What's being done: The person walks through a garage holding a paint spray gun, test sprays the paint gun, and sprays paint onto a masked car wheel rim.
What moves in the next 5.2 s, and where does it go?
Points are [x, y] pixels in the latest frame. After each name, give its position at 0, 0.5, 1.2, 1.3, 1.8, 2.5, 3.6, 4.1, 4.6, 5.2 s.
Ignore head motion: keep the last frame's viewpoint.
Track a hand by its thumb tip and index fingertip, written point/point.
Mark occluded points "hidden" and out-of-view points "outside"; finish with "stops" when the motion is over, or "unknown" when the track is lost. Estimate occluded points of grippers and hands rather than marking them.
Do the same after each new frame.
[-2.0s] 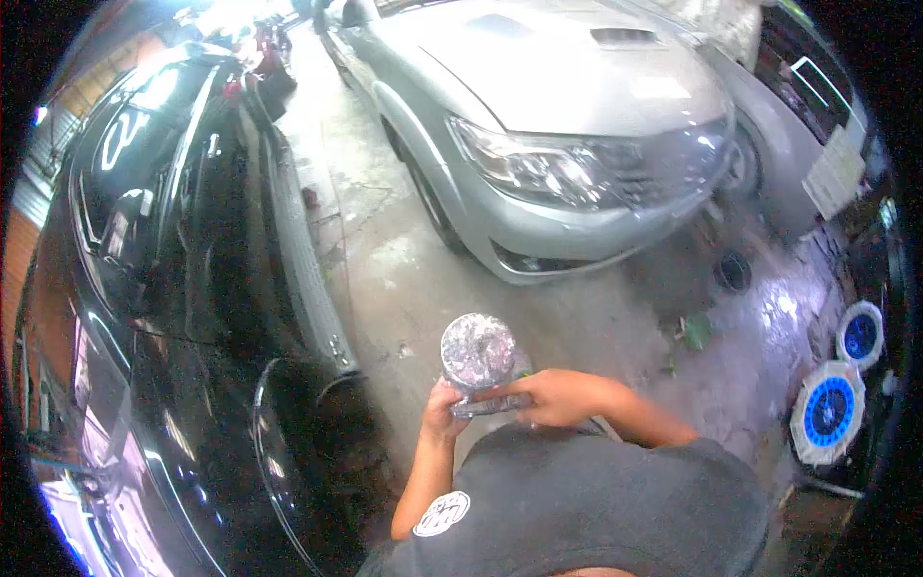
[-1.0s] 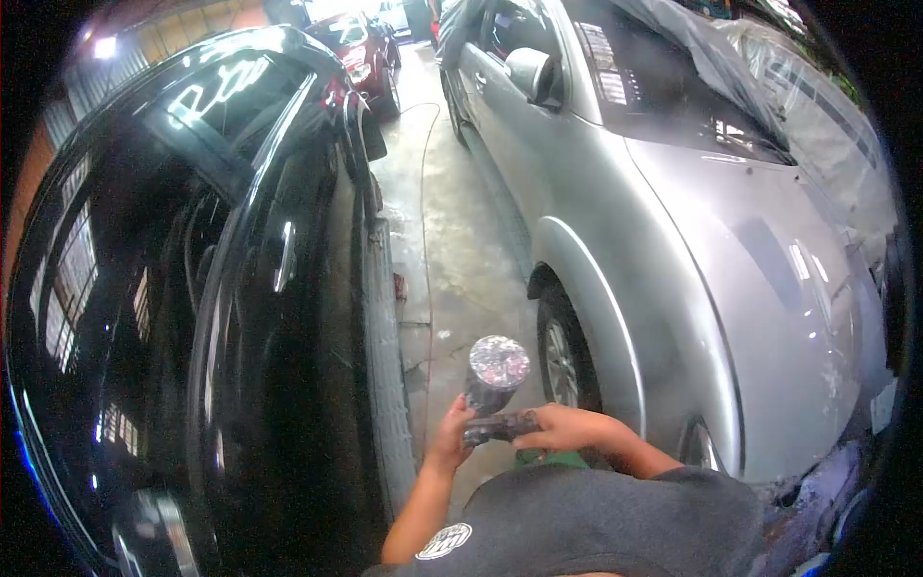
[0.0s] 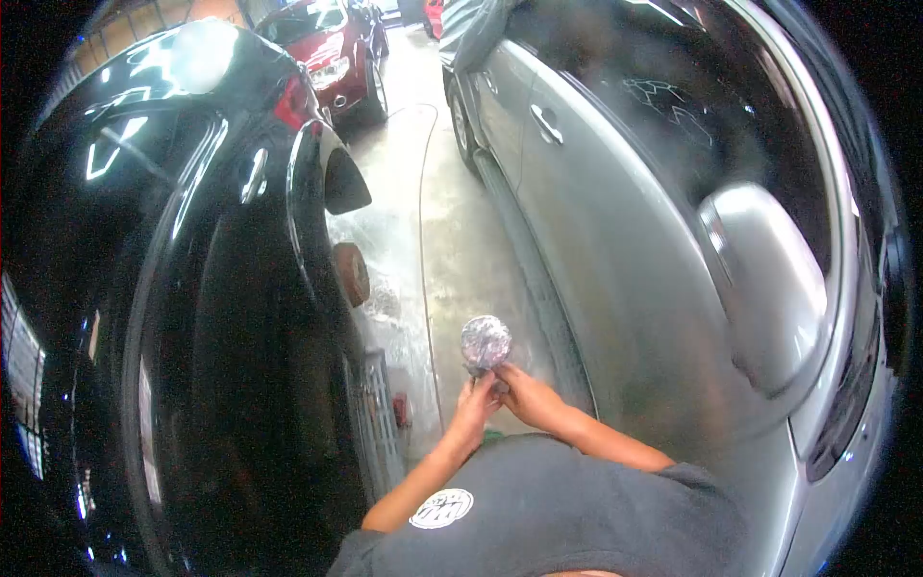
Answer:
paint spray gun with metal cup: [486, 359] [449, 204] [380, 133] [378, 129] [366, 111] [368, 118] [389, 78] [418, 63] [464, 41] [506, 24]
left hand: [490, 375]/[485, 370] [450, 206]/[454, 208] [377, 132]/[379, 135] [373, 129]/[376, 130] [364, 110]/[362, 114] [368, 118]/[370, 119] [392, 78]/[392, 81] [417, 63]/[417, 65] [465, 39]/[466, 42] [507, 23]/[509, 26]
right hand: [501, 395]/[497, 368] [466, 212]/[468, 200] [443, 142]/[448, 144] [444, 139]/[450, 142] [427, 113]/[433, 117] [435, 112]/[436, 115] [429, 67]/[432, 69] [443, 57]/[446, 60] [462, 32]/[463, 32] [497, 9]/[499, 11]

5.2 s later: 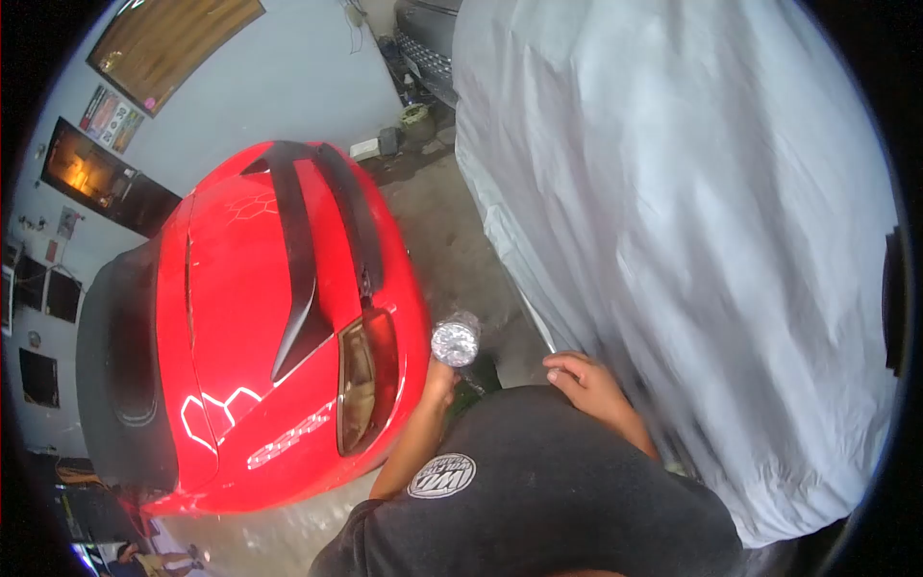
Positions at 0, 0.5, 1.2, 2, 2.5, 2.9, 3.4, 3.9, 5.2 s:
paint spray gun with metal cup: [454, 351] [403, 212] [363, 161] [381, 85] [421, 70] hidden hidden hidden hidden
left hand: [452, 341]/[459, 337] [401, 210]/[405, 210] [366, 159]/[368, 159] [381, 80]/[384, 93] [355, 49]/[360, 58] outside outside unknown
right hand: [553, 375]/[548, 364] [433, 151]/[433, 155] [421, 150]/[430, 154] [386, 93]/[387, 92] [417, 81]/[420, 78] [410, 63]/[419, 62] [384, 49]/[391, 47] [381, 57]/[391, 55] unknown

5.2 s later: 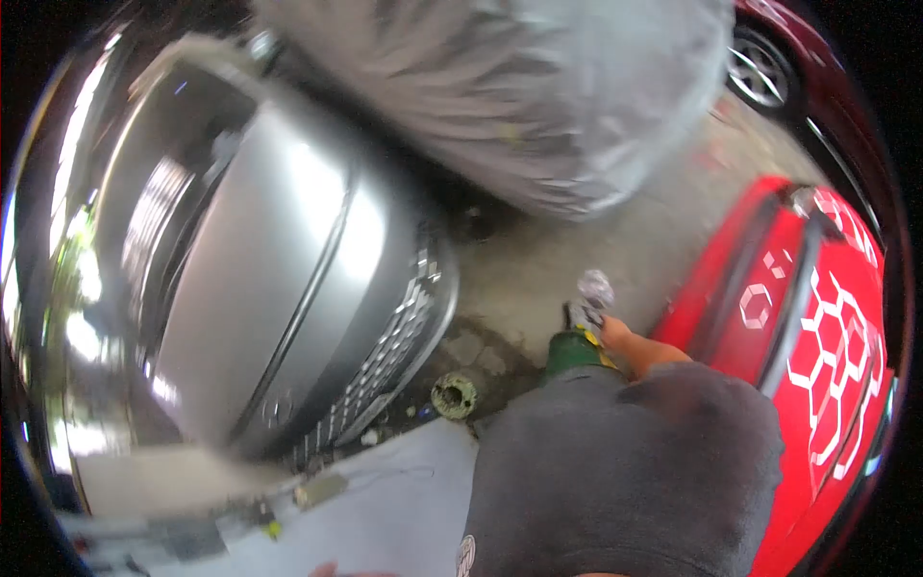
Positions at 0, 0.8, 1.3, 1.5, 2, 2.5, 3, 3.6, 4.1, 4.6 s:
paint spray gun with metal cup: hidden [691, 205] [723, 155] [729, 146] [771, 132] [798, 141] [806, 126] [782, 59] [721, 1] outside

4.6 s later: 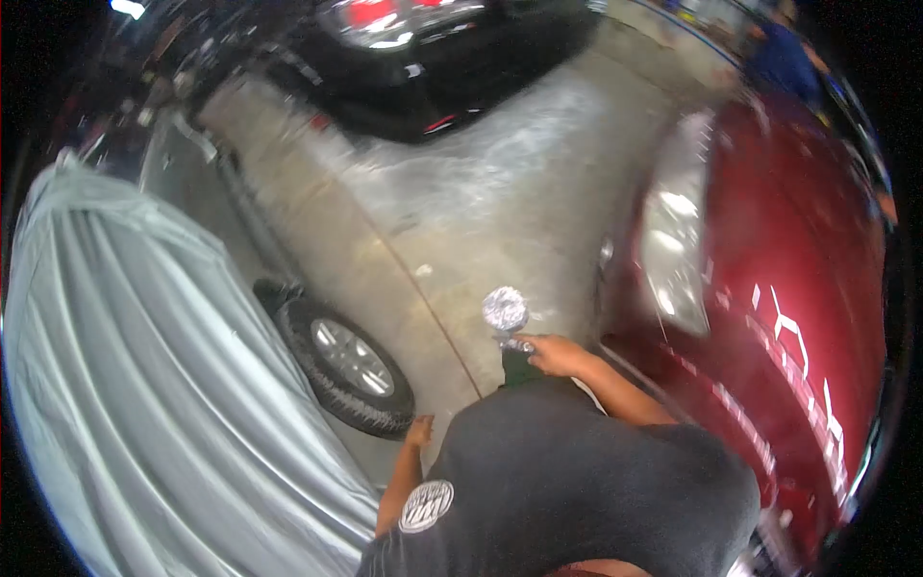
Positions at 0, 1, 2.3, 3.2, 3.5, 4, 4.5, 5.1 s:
paint spray gun with metal cup: [506, 322] [283, 157] [240, 87] [211, 76] [212, 75] [187, 86] [167, 109] [152, 125]
left hand: [434, 417]/[433, 417] [293, 263]/[296, 262] [233, 112]/[236, 118] [208, 74]/[212, 77] [210, 74]/[214, 76] [188, 84]/[191, 86] [168, 108]/[169, 109] [152, 125]/[154, 125]
right hand: [534, 362]/[516, 337] [295, 162]/[290, 160] [240, 90]/[241, 90] [215, 76]/[215, 77] [214, 76]/[214, 77] [191, 83]/[188, 85] [185, 99]/[187, 100] [193, 106]/[194, 105]

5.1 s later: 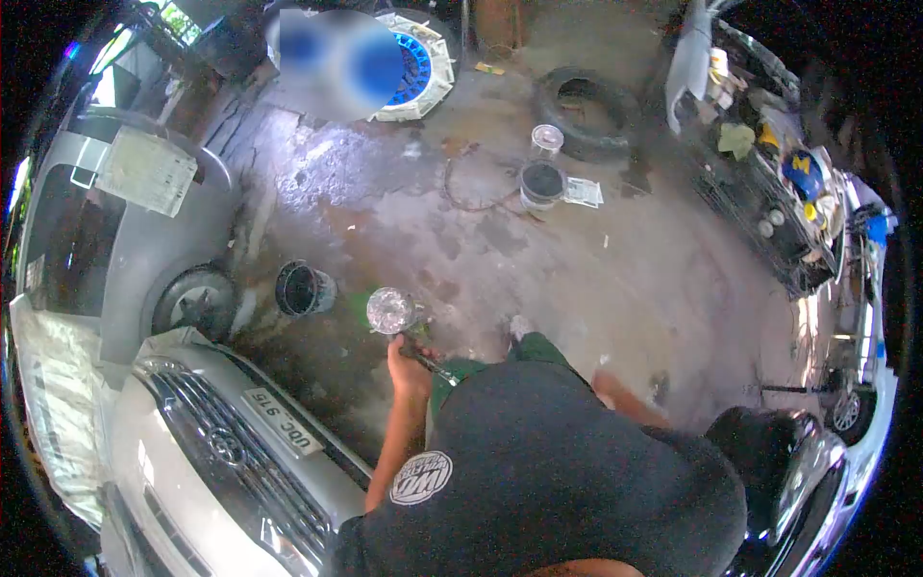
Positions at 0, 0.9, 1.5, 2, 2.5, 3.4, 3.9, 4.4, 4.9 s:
paint spray gun with metal cup: [401, 329] [333, 157] [367, 188] [365, 197] [354, 131] [308, 57] [285, 53] [273, 63] [298, 63]
thin red air hose: [469, 206] [469, 206] [461, 201] [463, 187] [520, 97] [325, 86] [318, 114] [313, 125] [333, 140]
left hand: [402, 328]/[413, 331] [334, 158]/[345, 158] [363, 184]/[373, 192] [359, 194]/[371, 200] [350, 129]/[358, 138] [294, 58]/[312, 58] [270, 58]/[287, 58] [261, 68]/[278, 68] [287, 68]/[301, 72]
right hand: [592, 382]/[597, 380] [452, 181]/[459, 187] [434, 170]/[444, 173] [404, 152]/[412, 156] [468, 45]/[481, 49] [304, 69]/[316, 68] [286, 89]/[297, 91] [285, 93]/[286, 106] [298, 101]/[300, 113]

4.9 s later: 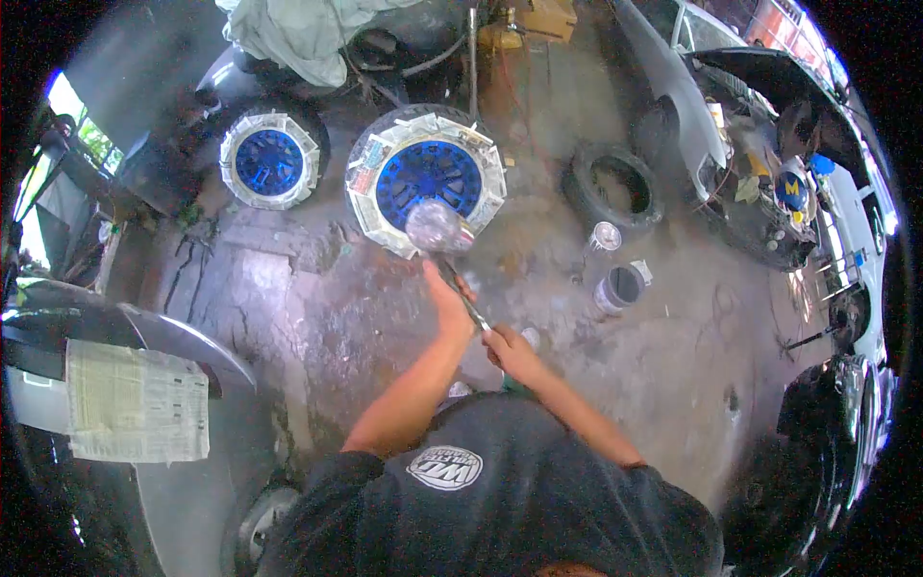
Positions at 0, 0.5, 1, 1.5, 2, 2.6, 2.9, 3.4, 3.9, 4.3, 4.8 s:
paint spray gun with metal cup: [440, 248] [527, 301] [512, 320] [522, 298] [511, 272] [506, 274] [500, 275] [503, 295] [488, 316] stops
thin red air hose: [498, 351] [543, 388] [538, 392] [545, 383] [528, 370] [523, 367] [519, 368] [555, 331] stops
left hand: [427, 261]/[450, 266] [521, 324]/[492, 307] [508, 336]/[472, 319] [492, 339]/[474, 324] [519, 354]/[526, 356] [519, 358]/[521, 356] [517, 359]/[514, 360] [481, 327]/[465, 312] [491, 336]/[461, 315] [489, 338]/[457, 323] [491, 340]/[458, 324]
right hand: [487, 331]/[486, 345] [506, 346]/[507, 328] [494, 356]/[504, 342] [502, 325]/[506, 339] [499, 295]/[494, 311] [493, 297]/[491, 316] [488, 301]/[489, 324] [487, 325]/[495, 327] [477, 354]/[487, 341] stops

